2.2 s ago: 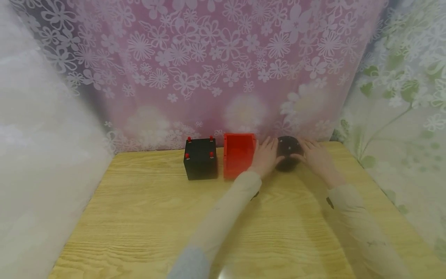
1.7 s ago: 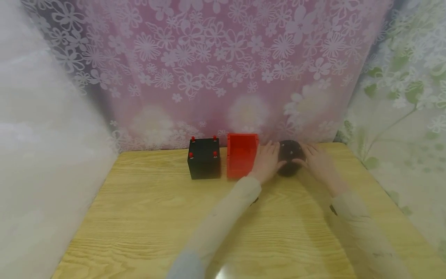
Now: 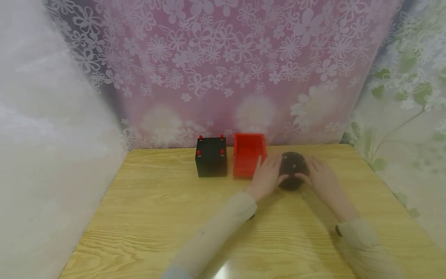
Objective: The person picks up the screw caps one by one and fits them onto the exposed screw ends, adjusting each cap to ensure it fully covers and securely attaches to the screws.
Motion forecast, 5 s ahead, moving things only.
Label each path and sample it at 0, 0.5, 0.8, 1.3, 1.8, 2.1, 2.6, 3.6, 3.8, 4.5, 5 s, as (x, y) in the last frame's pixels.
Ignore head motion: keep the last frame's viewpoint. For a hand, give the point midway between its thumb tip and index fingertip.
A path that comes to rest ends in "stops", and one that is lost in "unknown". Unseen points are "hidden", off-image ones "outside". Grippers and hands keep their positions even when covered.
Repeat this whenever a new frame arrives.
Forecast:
black round block with screws: (293, 170) (292, 175) (291, 175) (292, 176) (290, 180) (289, 182) (288, 187) (275, 192) (271, 192) (260, 193) (251, 193)
right hand: (303, 164) (302, 168) (304, 169) (304, 169) (304, 172) (304, 175) (302, 180) (290, 186) (286, 185) (274, 186) (264, 187)

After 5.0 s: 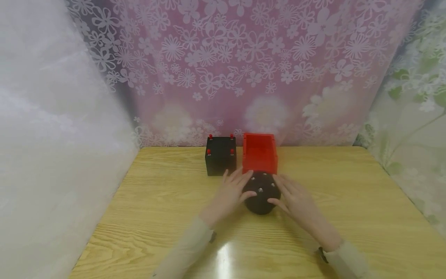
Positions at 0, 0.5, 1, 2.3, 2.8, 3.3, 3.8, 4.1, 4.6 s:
black round block with screws: (261, 193) (253, 192) (247, 191) (248, 190) (247, 191) (248, 190) (248, 191) (248, 190) hidden
left hand: (259, 182) (250, 181) (244, 180) stops
right hand: (275, 187) (266, 187) (259, 186) (261, 163) (257, 146) (256, 149) stops

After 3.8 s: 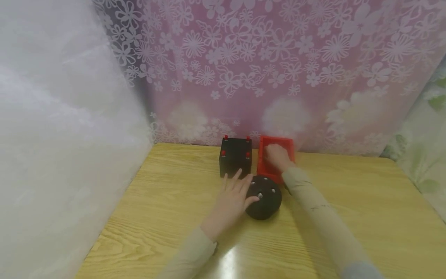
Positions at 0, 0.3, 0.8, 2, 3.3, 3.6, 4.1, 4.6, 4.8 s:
small red screw cap: hidden hidden hidden hidden (270, 153) (271, 154) (272, 164) (268, 172) (268, 174)
right hand: (271, 155) (271, 154) (271, 152) (275, 150) (274, 151) (277, 152) (276, 163) (272, 171) (271, 172)

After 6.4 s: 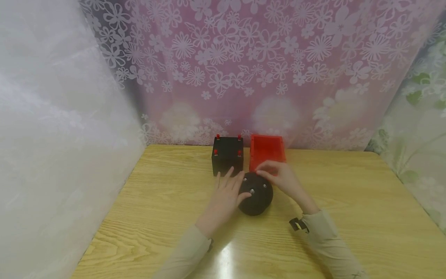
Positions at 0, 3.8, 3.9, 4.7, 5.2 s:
right hand: (260, 172) (264, 148) (264, 148) (265, 144) (265, 144)

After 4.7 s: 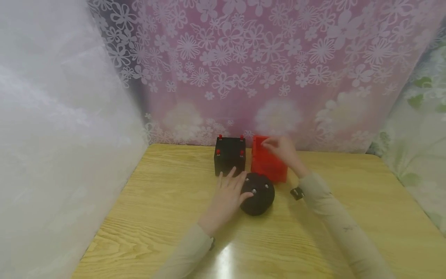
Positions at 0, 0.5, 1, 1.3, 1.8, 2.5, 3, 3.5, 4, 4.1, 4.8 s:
small red screw cap: (263, 146) (263, 145) (261, 150) (258, 155) (251, 167) (247, 177) stops
right hand: (267, 144) (267, 145) (265, 149) (262, 154) (254, 166) (252, 175) (252, 176) (269, 158) (279, 149) (279, 146) (273, 136)

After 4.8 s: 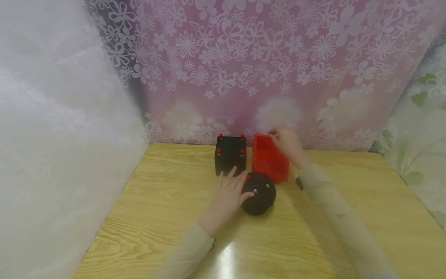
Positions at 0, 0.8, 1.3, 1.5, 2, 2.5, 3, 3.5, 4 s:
right hand: (274, 135) (274, 150) (274, 150) (274, 152) (275, 153) (275, 151) (271, 152) (267, 151) (268, 149)

